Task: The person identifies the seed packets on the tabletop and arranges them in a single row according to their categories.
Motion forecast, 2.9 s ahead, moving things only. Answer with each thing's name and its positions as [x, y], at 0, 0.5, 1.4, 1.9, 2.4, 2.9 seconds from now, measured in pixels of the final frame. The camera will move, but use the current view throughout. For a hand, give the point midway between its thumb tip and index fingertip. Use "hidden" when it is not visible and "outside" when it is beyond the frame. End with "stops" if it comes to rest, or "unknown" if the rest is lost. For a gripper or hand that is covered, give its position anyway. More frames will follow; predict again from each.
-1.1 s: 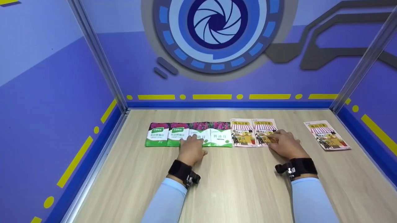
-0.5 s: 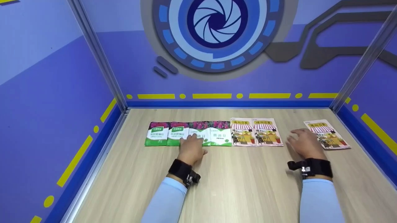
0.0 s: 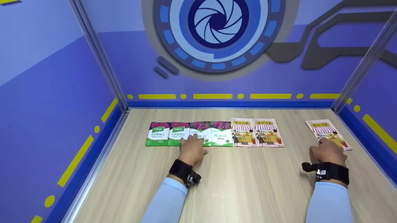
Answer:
pink seed packet with market stall picture: [328, 134] [318, 136] [293, 132] [292, 131] [291, 132] hidden
right hand: [318, 147] [318, 153] [294, 142] stops

